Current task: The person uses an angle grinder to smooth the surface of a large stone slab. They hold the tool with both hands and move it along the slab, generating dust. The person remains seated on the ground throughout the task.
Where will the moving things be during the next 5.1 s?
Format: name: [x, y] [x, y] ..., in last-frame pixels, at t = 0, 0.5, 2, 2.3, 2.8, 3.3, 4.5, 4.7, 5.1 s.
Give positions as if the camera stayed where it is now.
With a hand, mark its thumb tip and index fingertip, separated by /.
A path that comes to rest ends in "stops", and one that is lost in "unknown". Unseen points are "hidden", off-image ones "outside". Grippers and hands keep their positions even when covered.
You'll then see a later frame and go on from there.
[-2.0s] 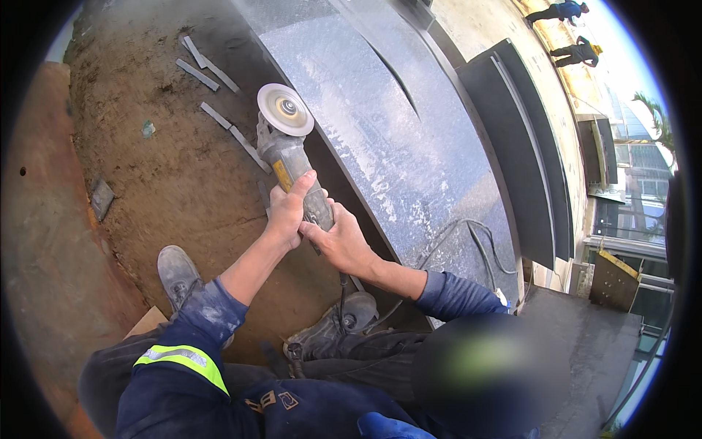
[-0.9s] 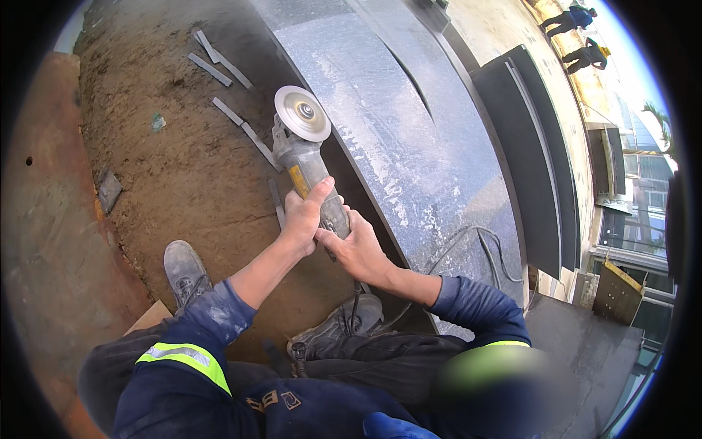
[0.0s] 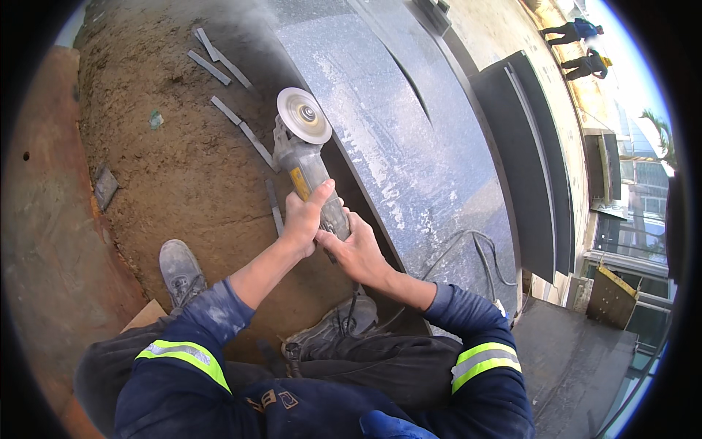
gray angle grinder: [306, 166] [303, 151] [312, 172] [309, 165] [305, 150] [315, 182] [311, 163] [309, 156] [319, 188]
left hand: [329, 181]/[330, 192] [324, 163]/[325, 174] [336, 190]/[339, 198] [333, 179]/[335, 189] [328, 162]/[328, 174] [340, 197]/[341, 206] [333, 176]/[334, 187] [330, 169]/[332, 183] [343, 203]/[342, 210]
right hand: [319, 232]/[330, 223] [312, 216]/[321, 207] [327, 240]/[335, 229] [323, 230]/[333, 219] [316, 213]/[323, 207] [328, 248]/[338, 235] [322, 227]/[332, 217] [318, 222]/[328, 214] [330, 254]/[342, 241]

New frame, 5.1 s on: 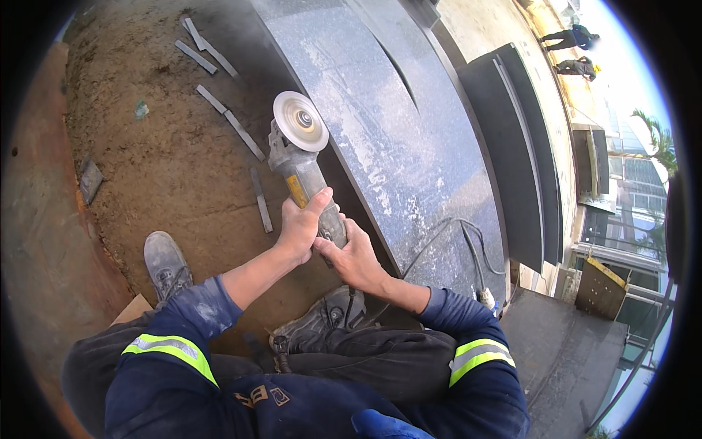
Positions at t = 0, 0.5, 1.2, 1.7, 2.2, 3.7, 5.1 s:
gray angle grinder: [303, 173] [302, 180] [297, 154] [297, 160] [310, 192] [299, 161] [302, 165]
left hand: [327, 189]/[326, 196] [328, 195]/[325, 201] [319, 167]/[319, 178] [320, 175]/[320, 186] [334, 208]/[332, 213] [323, 177]/[322, 187] [326, 181]/[324, 190]
right hand: [315, 240]/[327, 228] [318, 245]/[330, 229] [309, 216]/[319, 208] [309, 226]/[323, 216] [322, 259]/[337, 237] [311, 228]/[324, 220] [314, 231]/[328, 224]

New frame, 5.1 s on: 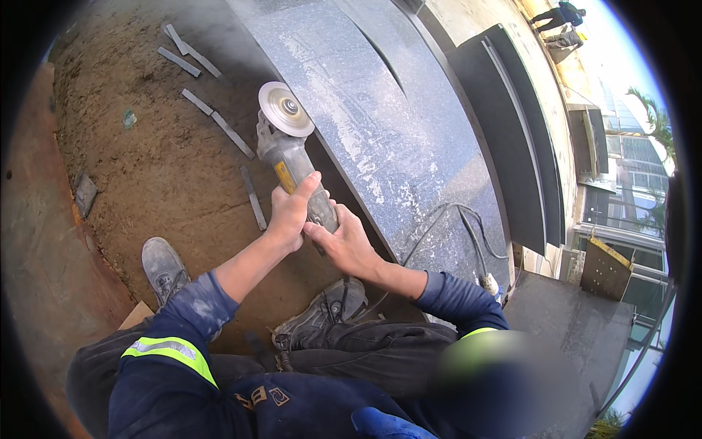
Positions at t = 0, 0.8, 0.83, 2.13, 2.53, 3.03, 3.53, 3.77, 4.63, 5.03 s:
gray angle grinder: [291, 159] [305, 202] [306, 203] [295, 164] [297, 171] [310, 204] [304, 187] [300, 177] [305, 192] [314, 213]
left hand: [316, 174]/[315, 183] [330, 217]/[328, 221] [330, 219]/[329, 222] [318, 177]/[320, 188] [320, 186]/[321, 196] [335, 220]/[333, 224] [329, 202]/[328, 209] [326, 194]/[325, 201] [331, 209]/[329, 213] [339, 228]/[338, 232]
right hand: [307, 225]/[321, 217] [321, 268]/[335, 243] [322, 269]/[336, 244] [309, 229]/[321, 220] [311, 238]/[325, 227] [326, 269]/[338, 249] [320, 254]/[333, 234] [317, 244]/[330, 232] [323, 259]/[335, 242] [330, 277]/[343, 249]

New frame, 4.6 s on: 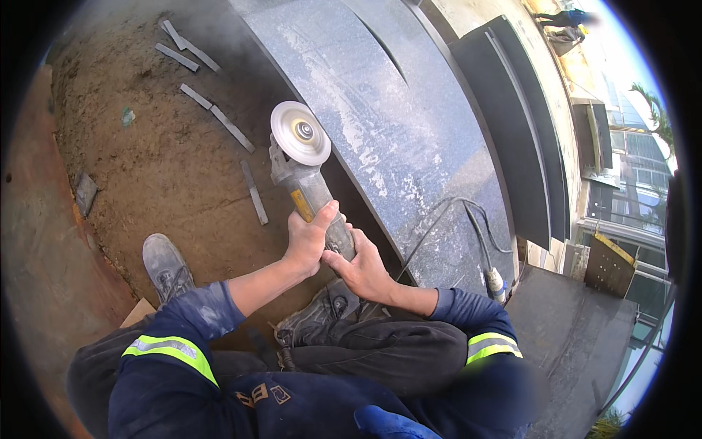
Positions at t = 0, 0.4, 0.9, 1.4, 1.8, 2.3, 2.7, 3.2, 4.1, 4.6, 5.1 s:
gray angle grinder: [306, 185] [315, 206] [308, 187] [304, 176] [301, 169] [301, 163] [312, 198] [314, 205] [304, 165] [316, 209] [320, 214]
left hand: [333, 202]/[331, 206] [341, 221]/[340, 226] [334, 204]/[334, 210] [329, 192]/[329, 197] [326, 184]/[325, 192] [323, 179]/[323, 190] [337, 214]/[336, 219] [340, 221]/[340, 227] [325, 181]/[325, 190] [342, 224]/[342, 227] [346, 231]/[348, 235]
right hand: [324, 253]/[337, 236] [332, 272]/[346, 243] [327, 255]/[340, 235] [322, 243]/[335, 230] [317, 237]/[330, 222] [314, 234]/[328, 220] [328, 265]/[342, 241] [332, 270]/[344, 245] [318, 235]/[330, 219] [336, 273]/[347, 246] [340, 277]/[351, 249]

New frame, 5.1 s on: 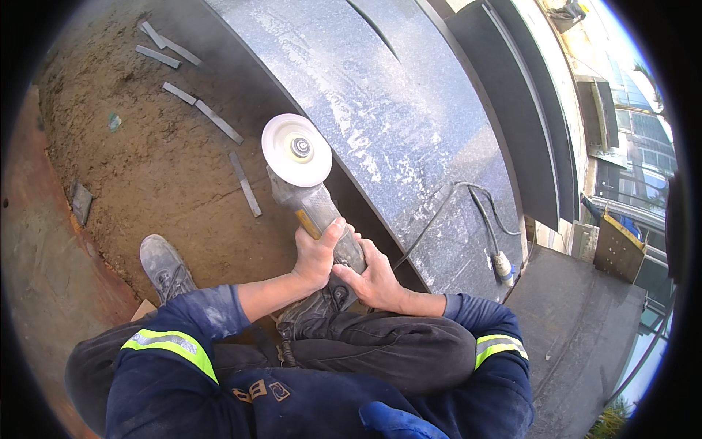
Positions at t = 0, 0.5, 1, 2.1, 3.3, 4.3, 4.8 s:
gray angle grinder: [311, 204] [305, 187] [297, 170] [311, 207] [293, 170] [307, 199] [304, 185]
left hand: [340, 221]/[342, 224] [331, 202]/[333, 206] [324, 185]/[326, 191] [341, 224]/[342, 225] [304, 176]/[307, 182] [326, 211]/[329, 214] [332, 200]/[332, 203]
right hand: [335, 270]/[347, 239] [328, 255]/[338, 231] [320, 238]/[332, 223] [337, 274]/[349, 247] [308, 236]/[323, 218] [328, 265]/[339, 237] [328, 253]/[338, 228]

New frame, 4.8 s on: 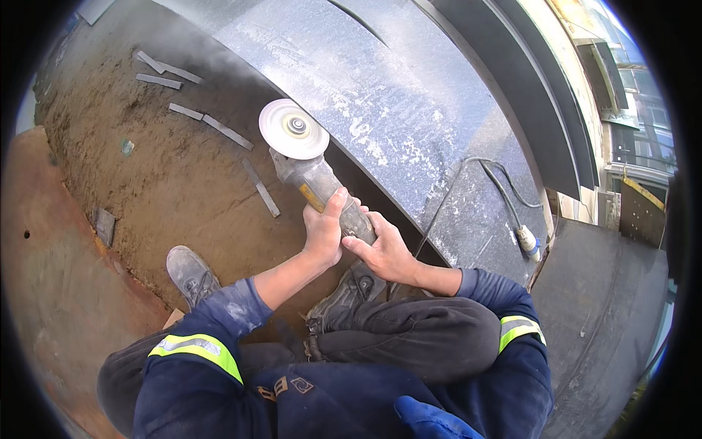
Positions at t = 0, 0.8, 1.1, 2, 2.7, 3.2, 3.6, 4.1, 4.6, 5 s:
gray angle grinder: [315, 179] [311, 173] [326, 202] [314, 179] [313, 176] [335, 215] [332, 208] [322, 191] [314, 172] [322, 192]
left hand: [343, 189]/[344, 193] [335, 181]/[337, 186] [355, 215]/[357, 217] [340, 192]/[341, 195] [338, 187]/[340, 191] [363, 228]/[366, 229] [361, 221]/[364, 223] [350, 204]/[354, 207] [342, 185]/[344, 189] [351, 205]/[353, 206]
right hand: [346, 241]/[354, 217] [339, 236]/[350, 213] [357, 265]/[364, 232] [345, 243]/[354, 216] [344, 242]/[352, 214] [366, 276]/[372, 242] [363, 269]/[370, 235] [354, 254]/[363, 227] [344, 239]/[353, 214] [352, 256]/[359, 230]

